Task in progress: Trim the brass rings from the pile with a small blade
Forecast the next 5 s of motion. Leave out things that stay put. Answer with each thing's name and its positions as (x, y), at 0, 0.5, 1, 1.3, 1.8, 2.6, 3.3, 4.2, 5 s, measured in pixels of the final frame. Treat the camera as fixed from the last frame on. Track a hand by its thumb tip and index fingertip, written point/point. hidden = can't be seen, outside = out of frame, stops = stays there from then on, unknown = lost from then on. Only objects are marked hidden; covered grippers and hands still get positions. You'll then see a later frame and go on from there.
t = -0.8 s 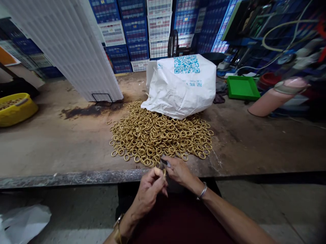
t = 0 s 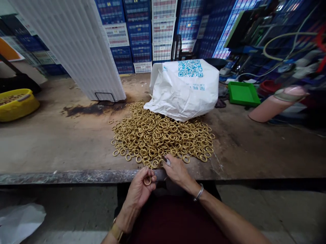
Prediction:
small trimming blade: (167, 161) (174, 157) (173, 162) (171, 162) (172, 161) (167, 162) (159, 163) (169, 160) (161, 172)
brass ring: hidden (163, 162) (162, 165) (160, 167) (162, 168) (160, 178) hidden hidden hidden
bunch of brass rings: hidden hidden hidden hidden hidden (153, 196) (149, 184) hidden hidden
left hand: (149, 167)/(149, 173) (163, 163)/(163, 166) (159, 163)/(160, 170) (163, 168)/(163, 173) (163, 169)/(164, 174) (158, 179)/(160, 185) (151, 169)/(152, 173) (161, 169)/(163, 174) (157, 170)/(159, 179)
right hand: (165, 162)/(166, 164) (165, 159)/(167, 161) (163, 163)/(165, 166) (163, 164)/(165, 168) (164, 162)/(165, 167) (167, 164)/(165, 163) (159, 165)/(158, 162) (161, 161)/(163, 166) (166, 172)/(163, 171)

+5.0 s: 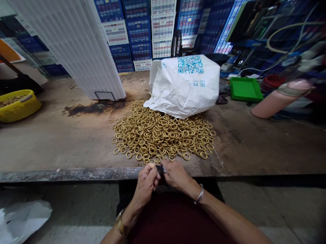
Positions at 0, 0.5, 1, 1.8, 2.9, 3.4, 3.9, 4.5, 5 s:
small trimming blade: (161, 169) (150, 162) (156, 157) (165, 157) (165, 164) (163, 166) (161, 165) (155, 161) (164, 163)
brass ring: (155, 168) (142, 178) hidden hidden hidden hidden hidden hidden hidden
bunch of brass rings: hidden (138, 187) (140, 176) (152, 172) hidden hidden (147, 196) (142, 186) hidden
brass ring: hidden hidden hidden (156, 159) (157, 162) (157, 165) (154, 177) hidden hidden
left hand: (157, 167)/(159, 176) (140, 172)/(142, 176) (142, 161)/(144, 163) (155, 158)/(156, 161) (157, 161)/(156, 166) (157, 163)/(157, 168) (151, 178)/(151, 184) (142, 171)/(146, 173) (154, 163)/(155, 167)
right hand: (167, 169)/(163, 168) (153, 164)/(153, 162) (157, 158)/(154, 158) (157, 157)/(157, 161) (163, 164)/(164, 169) (164, 167)/(163, 172) (163, 166)/(161, 167) (159, 163)/(155, 161) (159, 164)/(158, 165)

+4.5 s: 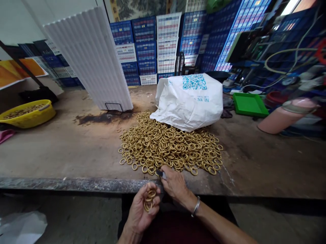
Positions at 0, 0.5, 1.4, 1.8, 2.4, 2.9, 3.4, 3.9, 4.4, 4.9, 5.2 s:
small trimming blade: (161, 174) (171, 177) (175, 172) (167, 182) (168, 176) (164, 168) (174, 168) (174, 169) (176, 169) (170, 179) (168, 176)
bunch of brass rings: (149, 201) hidden hidden hidden hidden (155, 197) (158, 196) (160, 194) (162, 193) (161, 200) (160, 206)
brass ring: hidden (161, 176) (164, 178) (162, 179) (167, 183) hidden hidden hidden hidden hidden hidden
brass ring: hidden hidden hidden hidden hidden hidden (165, 170) (165, 172) (166, 176) (164, 176) (167, 183)
left hand: (149, 184)/(153, 187) (162, 176)/(163, 180) (164, 177)/(165, 185) (162, 176)/(165, 183) (165, 183)/(166, 192) (158, 182)/(159, 183) (160, 172)/(161, 172) (166, 172)/(166, 179) (166, 175)/(166, 180) (163, 176)/(163, 183) (163, 183)/(163, 189)
right hand: (165, 176)/(162, 174) (166, 177)/(165, 178) (167, 173)/(167, 177) (171, 184)/(167, 186) (172, 182)/(169, 181) (169, 171)/(164, 162) (168, 167)/(166, 168) (167, 170)/(168, 173) (169, 170)/(170, 174) (170, 181)/(169, 185) (172, 180)/(169, 180)

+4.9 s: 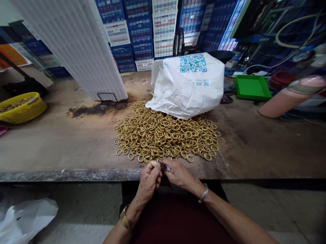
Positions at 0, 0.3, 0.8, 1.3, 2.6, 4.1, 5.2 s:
small trimming blade: (166, 167) (164, 165) (160, 160) (167, 157) (174, 148) (170, 157) (196, 158)
bunch of brass rings: (156, 188) (155, 193) (147, 182) (149, 175) hidden hidden hidden
brass ring: (159, 165) (162, 172) hidden hidden hidden hidden hidden
left hand: (158, 165)/(158, 172) (157, 171)/(158, 178) (150, 170)/(151, 167) (151, 163)/(152, 166) (168, 151)/(168, 153) (166, 153)/(166, 157) (165, 181)/(165, 184)
right hand: (165, 169)/(165, 172) (168, 167)/(165, 168) (164, 162)/(161, 157) (167, 158)/(165, 156) (167, 152)/(168, 153) (171, 158)/(169, 162) (192, 158)/(190, 156)

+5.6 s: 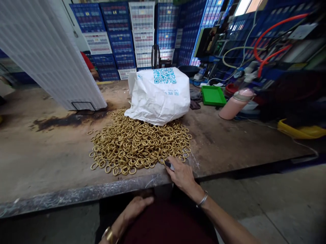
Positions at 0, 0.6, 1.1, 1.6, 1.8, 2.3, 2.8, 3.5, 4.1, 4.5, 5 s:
small trimming blade: (170, 165) (171, 163) (169, 163) (165, 165) (164, 165) (158, 173) (159, 167) (158, 157) (161, 161) (159, 166) (157, 170)
brass ring: hidden (162, 161) (159, 167) (155, 169) (154, 170) (151, 170) (155, 177) (140, 181) hidden hidden hidden
left hand: (151, 200)/(152, 197) (159, 169)/(159, 166) (158, 166)/(158, 171) (156, 169)/(157, 176) (155, 172)/(156, 175) (149, 171)/(151, 175) (153, 179)/(155, 185) (142, 169)/(143, 178) (150, 172)/(154, 169) (150, 170)/(151, 176) (148, 170)/(148, 174)
right hand: (169, 168)/(167, 160) (170, 164)/(167, 161) (161, 164)/(163, 170) (157, 166)/(159, 171) (156, 166)/(158, 171) (158, 176)/(155, 178) (161, 171)/(158, 171) (155, 157)/(155, 159) (154, 167)/(154, 167) (150, 169)/(153, 172) (155, 171)/(154, 175)

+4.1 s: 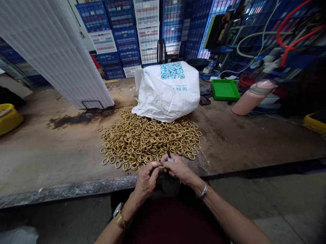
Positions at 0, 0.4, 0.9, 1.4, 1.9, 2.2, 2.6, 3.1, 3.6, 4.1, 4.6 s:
small trimming blade: (170, 157) (168, 163) (166, 166) (164, 164) (164, 153) (167, 151) (170, 152) (168, 153) (167, 154) (167, 160) (166, 157)
brass ring: hidden hidden hidden hidden hidden hidden (159, 155) (158, 158) (158, 162) stops
left hand: (159, 169)/(163, 166) (159, 167)/(160, 172) (157, 166)/(157, 170) (159, 170)/(158, 175) (153, 168)/(155, 169) (152, 164)/(154, 172) (158, 157)/(159, 156) (158, 159)/(159, 161) (158, 161)/(158, 167) (155, 161)/(155, 166) (154, 161)/(154, 161)
right hand: (163, 163)/(163, 163) (159, 165)/(162, 168) (164, 168)/(163, 171) (167, 168)/(164, 167) (164, 154)/(163, 152) (165, 151)/(164, 153) (163, 156)/(164, 158) (159, 154)/(162, 159) (159, 157)/(160, 160) (160, 160)/(161, 164) (159, 160)/(160, 162)

